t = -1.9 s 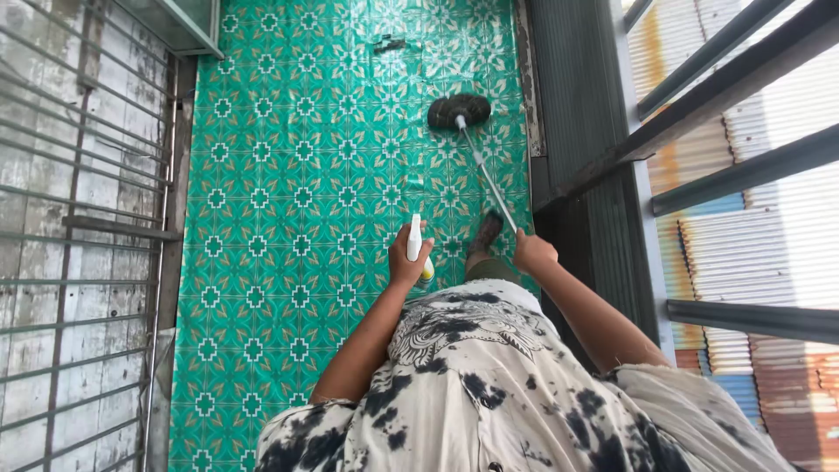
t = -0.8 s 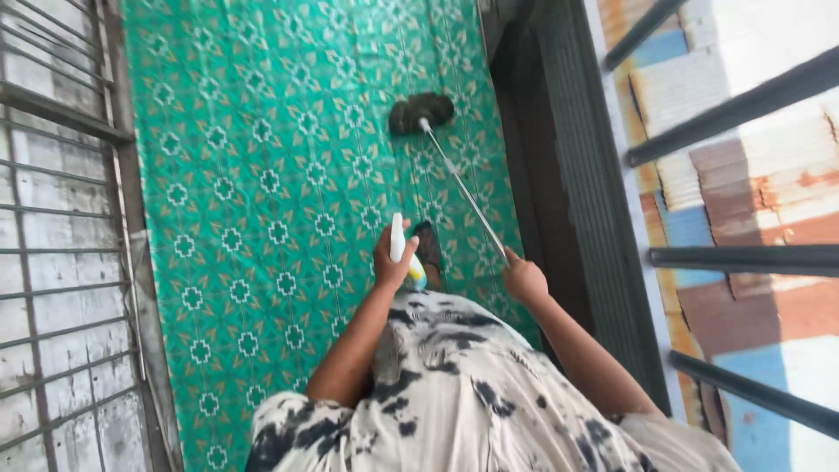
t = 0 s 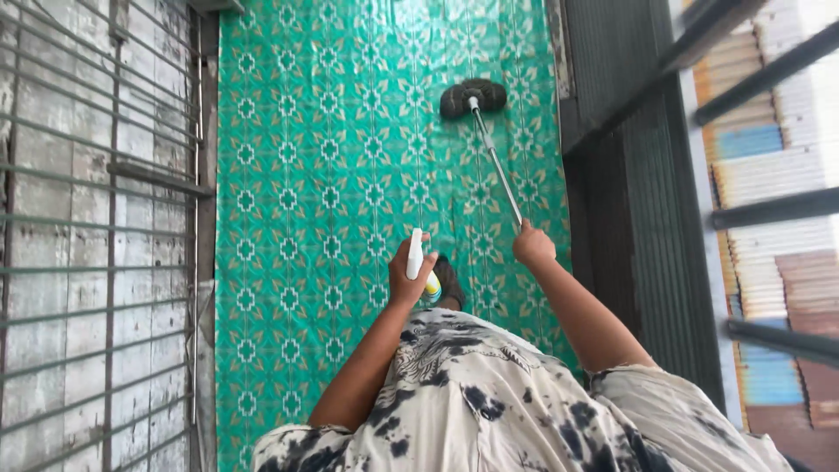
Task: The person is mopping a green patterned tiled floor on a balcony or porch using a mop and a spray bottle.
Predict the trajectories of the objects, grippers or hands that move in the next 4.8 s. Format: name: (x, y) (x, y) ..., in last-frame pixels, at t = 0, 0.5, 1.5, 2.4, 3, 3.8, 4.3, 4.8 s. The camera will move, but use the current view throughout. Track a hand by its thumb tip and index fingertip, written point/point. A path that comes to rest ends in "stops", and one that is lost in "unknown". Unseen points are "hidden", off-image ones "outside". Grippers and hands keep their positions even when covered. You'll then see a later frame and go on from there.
mop with metal handle and dark head: (489, 143) (468, 72) outside outside outside outside outside outside
white and yellow spray bottle: (421, 266) (376, 170) outside outside outside outside outside outside
left hand: (434, 255)/(424, 235) (387, 159)/(376, 142) outside outside outside outside outside outside
right hand: (524, 226)/(524, 220) (504, 158)/(507, 147) outside outside outside outside outside outside

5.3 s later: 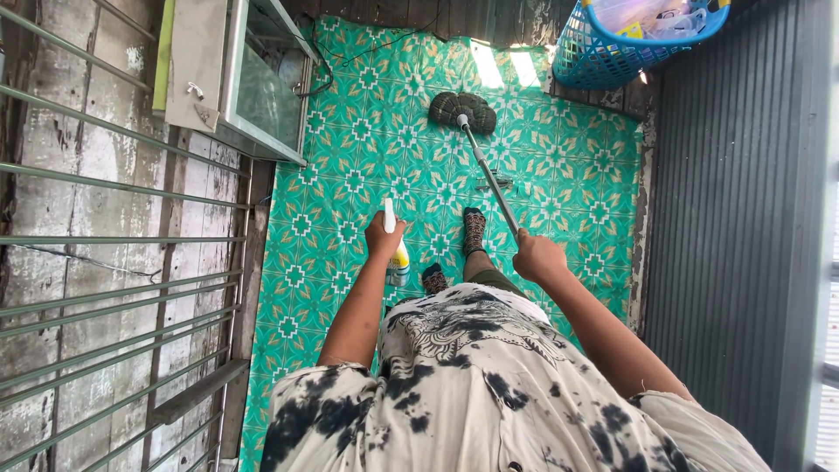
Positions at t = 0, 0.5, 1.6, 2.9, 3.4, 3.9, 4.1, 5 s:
mop with metal handle and dark head: (478, 153) (484, 156) (485, 168) (492, 161) (491, 152) (491, 140) (496, 124) (516, 107)
white and yellow spray bottle: (395, 240) (403, 248) (403, 251) (422, 248) (426, 247) (438, 247) (448, 229) (484, 192)
left hand: (403, 220)/(395, 219) (416, 236)/(409, 227) (417, 243)/(411, 229) (437, 240)/(429, 226) (440, 237)/(434, 223) (452, 239)/(445, 224) (462, 221)/(454, 208) (494, 178)/(480, 166)
right hand: (527, 251)/(522, 233) (529, 256)/(526, 237) (525, 252)/(523, 242) (542, 253)/(534, 236) (541, 250)/(533, 231) (553, 225)/(542, 209) (566, 215)/(552, 195) (611, 182)/(597, 156)

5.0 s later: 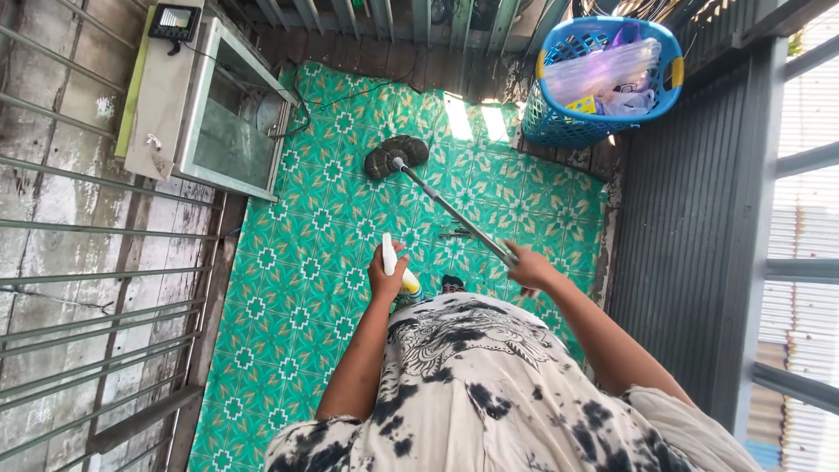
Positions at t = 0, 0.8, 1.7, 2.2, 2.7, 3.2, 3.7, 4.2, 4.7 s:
mop with metal handle and dark head: (430, 191) (423, 205) (318, 101) (326, 124) (310, 85) (300, 86) (323, 129) (366, 128) (421, 154)
white and yellow spray bottle: (397, 269) (376, 253) (260, 250) (246, 202) (226, 219) (228, 219) (251, 217) (306, 240) (355, 258)
left hand: (407, 257)/(396, 243) (383, 238)/(375, 230) (270, 244)/(264, 228) (259, 196)/(255, 181) (239, 211)/(235, 197) (240, 211)/(235, 197) (262, 208)/(258, 194) (313, 228)/(301, 216) (362, 245)/(349, 232)
right hand: (513, 273)/(507, 243) (523, 285)/(509, 258) (360, 179)/(364, 162) (371, 225)/(375, 203) (348, 173)/(355, 158) (335, 161)/(344, 157) (377, 219)/(378, 198) (433, 205)/(435, 189) (513, 237)/(507, 218)

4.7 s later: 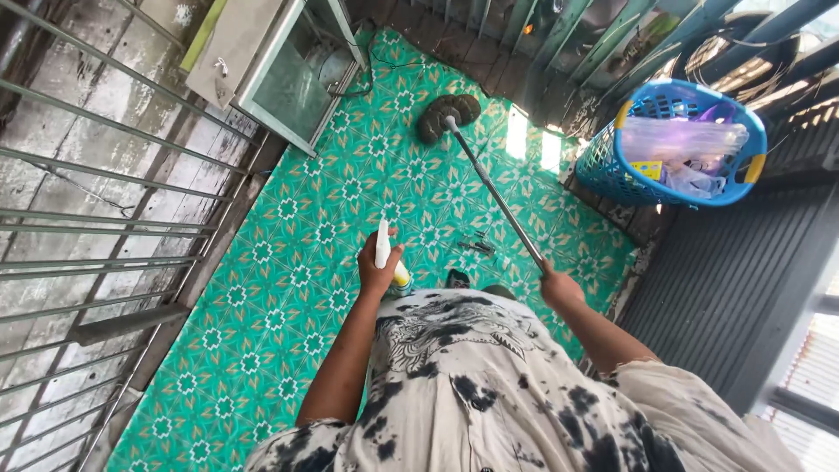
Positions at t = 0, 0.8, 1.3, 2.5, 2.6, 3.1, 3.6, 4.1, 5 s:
mop with metal handle and dark head: (480, 169) (453, 191) (413, 132) (388, 146) (382, 153) (368, 226) (352, 282) (328, 348) (336, 146)
white and yellow spray bottle: (389, 257) (417, 258) (371, 306) (303, 227) (292, 225) (292, 232) (282, 276) (259, 322) (200, 248)
left hand: (400, 247)/(392, 230) (428, 249)/(420, 232) (381, 293)/(369, 281) (316, 223)/(315, 204) (305, 223)/(304, 204) (309, 220)/(304, 204) (299, 263)/(293, 258) (272, 312)/(269, 300) (216, 242)/(216, 228)
right hand: (543, 280)/(543, 259) (527, 283)/(525, 261) (461, 201)/(465, 195) (411, 237)/(414, 224) (397, 240)/(402, 230) (381, 351)/(396, 329) (356, 407)/(372, 385) outside/(337, 460) (347, 236)/(359, 225)

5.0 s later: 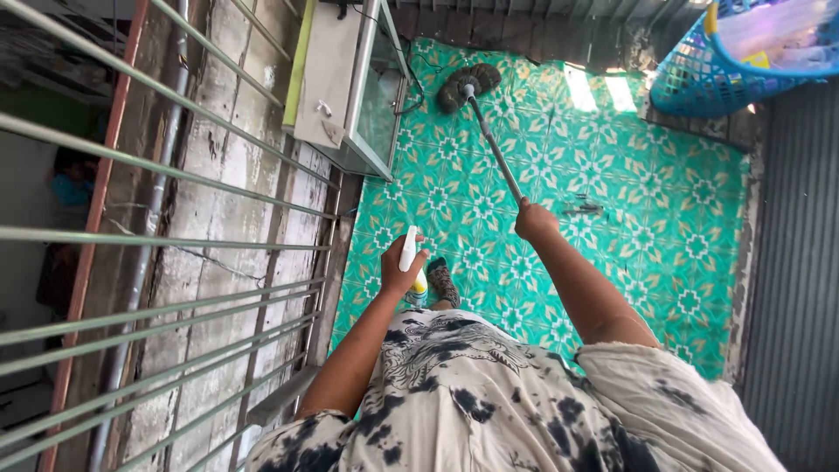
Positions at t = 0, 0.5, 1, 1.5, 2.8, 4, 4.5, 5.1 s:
mop with metal handle and dark head: (485, 128) (477, 143) (480, 112) (534, 233) (504, 232) (481, 311) (476, 447) outside
white and yellow spray bottle: (412, 262) (405, 209) (387, 270) (475, 332) (468, 277) outside outside outside
left hand: (426, 252)/(420, 238) (418, 197)/(413, 184) (399, 256)/(390, 244) (486, 319)/(477, 304) (485, 269)/(481, 252) outside/(414, 468) outside outside
right hand: (524, 213)/(526, 200) (517, 239)/(522, 229) (510, 179)/(515, 172) (600, 346)/(600, 321) (581, 363)/(579, 330) (564, 364)/(567, 351) outside/(565, 468) outside

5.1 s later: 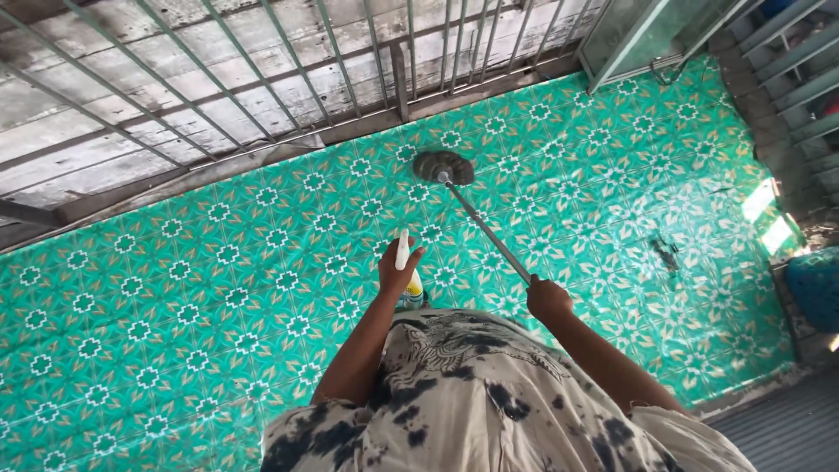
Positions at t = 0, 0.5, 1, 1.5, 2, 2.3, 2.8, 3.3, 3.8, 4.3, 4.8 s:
mop with metal handle and dark head: (471, 210) (616, 279) (682, 270) (690, 212) (703, 142) (717, 90) (735, 64) (716, 115) (679, 142) (672, 104) (650, 64)
white and yellow spray bottle: (408, 266) (521, 313) (547, 307) (591, 218) (610, 170) (649, 131) (676, 127) (663, 165) (616, 244) (638, 205) (639, 121)
left hand: (422, 250)/(410, 238) (538, 303)/(528, 285) (565, 297)/(554, 278) (610, 211)/(603, 195) (627, 164)/(620, 152) (666, 126)/(655, 114) (690, 119)/(674, 109) (677, 154)/(661, 143) (625, 233)/(609, 222) (645, 190)/(628, 180) (647, 107)/(630, 99)
right hand: (528, 289)/(534, 280) (663, 392)/(666, 387) (686, 366)/(684, 370) (704, 304)/(698, 306) (719, 228)/(713, 236) (743, 167)/(735, 182) (768, 146)/(765, 145) (766, 188)/(761, 200) (724, 235)/(717, 224) (736, 181)/(730, 167) (750, 132)/(727, 113)

